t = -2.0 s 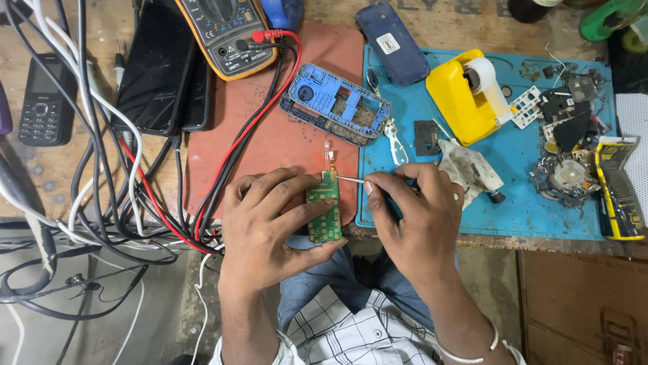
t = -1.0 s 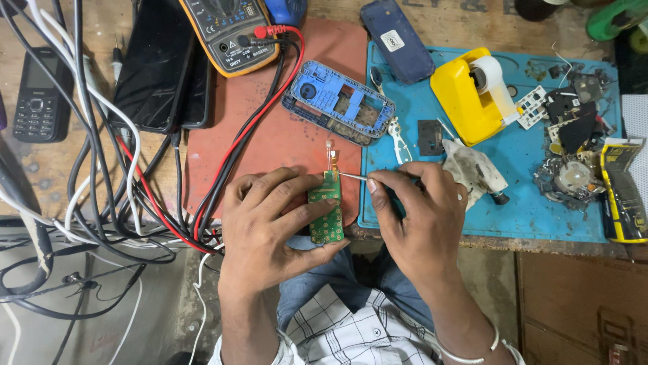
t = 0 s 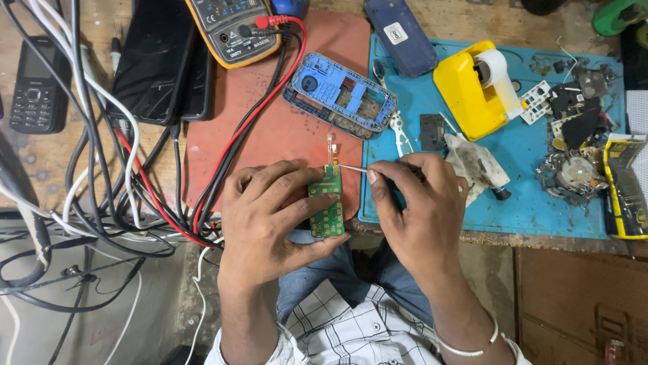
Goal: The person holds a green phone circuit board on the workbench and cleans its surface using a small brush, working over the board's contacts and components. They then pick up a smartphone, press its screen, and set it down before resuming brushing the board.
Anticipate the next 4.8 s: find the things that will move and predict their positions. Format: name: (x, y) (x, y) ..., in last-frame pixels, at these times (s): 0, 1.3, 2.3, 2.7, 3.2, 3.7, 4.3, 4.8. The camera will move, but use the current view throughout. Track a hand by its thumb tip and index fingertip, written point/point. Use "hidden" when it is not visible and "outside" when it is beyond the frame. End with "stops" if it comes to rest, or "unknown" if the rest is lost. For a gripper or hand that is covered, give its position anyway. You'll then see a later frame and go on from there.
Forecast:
right hand: (372, 180)/(377, 170) (370, 186)/(374, 174) (370, 186)/(376, 175) (367, 186)/(371, 174) stops

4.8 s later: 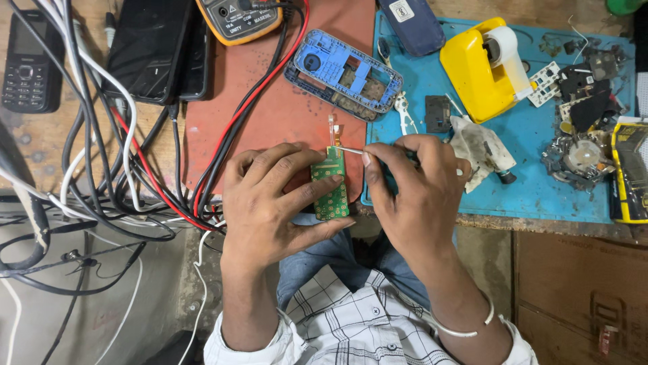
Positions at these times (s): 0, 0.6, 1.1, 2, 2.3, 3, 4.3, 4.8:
small thin brush tool: (361, 152) (356, 160) (356, 157) (358, 150) (358, 152) (368, 162) stops

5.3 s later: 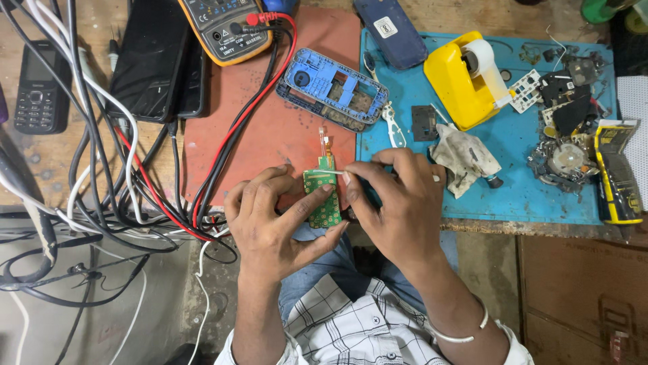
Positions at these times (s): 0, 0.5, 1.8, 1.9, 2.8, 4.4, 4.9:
small thin brush tool: (340, 173) (324, 172) (321, 173) (321, 171) (321, 178) (330, 182) (326, 177)
left hand: (343, 222)/(326, 187) (335, 217)/(320, 185) (333, 213)/(318, 200) (332, 213)/(317, 201) (333, 216)/(318, 202) (177, 57)/outside (329, 223)/(297, 198)
right hand: (347, 183)/(352, 170) (331, 182)/(333, 170) (327, 182)/(330, 168) (327, 178)/(331, 166) (328, 187)/(331, 173) (336, 192)/(340, 179) (332, 187)/(336, 174)

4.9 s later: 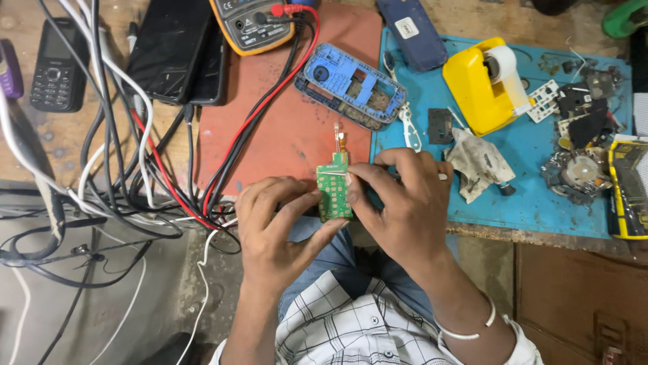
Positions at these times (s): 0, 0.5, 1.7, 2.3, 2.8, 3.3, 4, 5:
left hand: (345, 221)/(316, 193) (341, 223)/(313, 197) (345, 226)/(317, 201) (344, 228)/(316, 203) (346, 226)/(317, 201) (345, 226)/(315, 198) (351, 230)/(248, 155) (351, 227)/(244, 154)

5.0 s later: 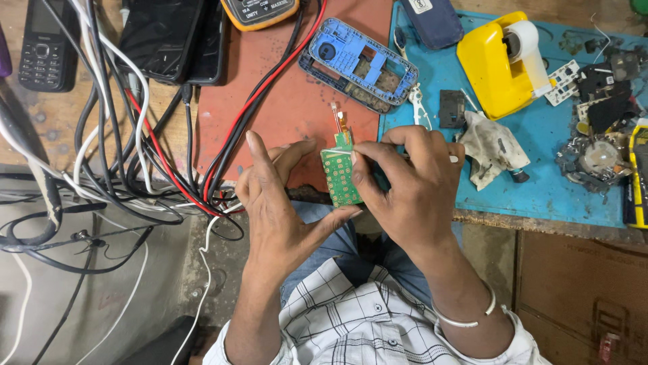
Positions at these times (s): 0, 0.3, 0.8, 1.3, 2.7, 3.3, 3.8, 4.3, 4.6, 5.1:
green phone circuit board: (341, 173) (342, 172) (343, 175) (341, 173) (340, 175) (339, 175) (335, 183) (333, 163) (331, 157) (332, 157)
small thin brush tool: (350, 152) (349, 158) (350, 152) (349, 155) (347, 156) (347, 167) stops
left hand: (359, 215)/(247, 136) (358, 215)/(248, 137) (361, 216)/(250, 137) (360, 215)/(249, 138) (358, 215)/(248, 139) (356, 216)/(248, 140) (355, 223)/(246, 141) (353, 200)/(255, 113) (351, 194)/(250, 109) (350, 191)/(251, 105)
right hand: (352, 164)/(360, 153) (353, 167)/(360, 154) (355, 164)/(362, 153) (353, 165)/(360, 154) (350, 168)/(357, 157) (351, 172)/(355, 159) (354, 180)/(360, 171) (354, 180)/(359, 169) (349, 179)/(355, 165) (354, 176)/(356, 162)

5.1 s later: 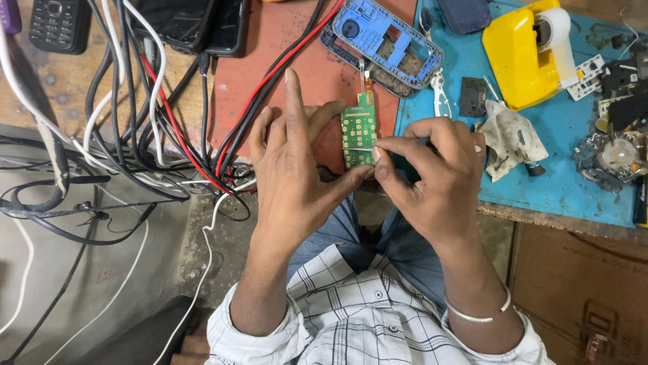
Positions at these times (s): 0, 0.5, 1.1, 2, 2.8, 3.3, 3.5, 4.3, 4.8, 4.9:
small thin brush tool: (372, 150) (370, 150) (371, 147) (374, 132) (382, 148) (385, 147) (383, 149) (384, 151) stops
right hand: (376, 156)/(380, 142) (375, 155)/(380, 144) (376, 153)/(382, 139) (378, 145)/(383, 133) (387, 159)/(393, 146) (385, 162)/(394, 149) stops

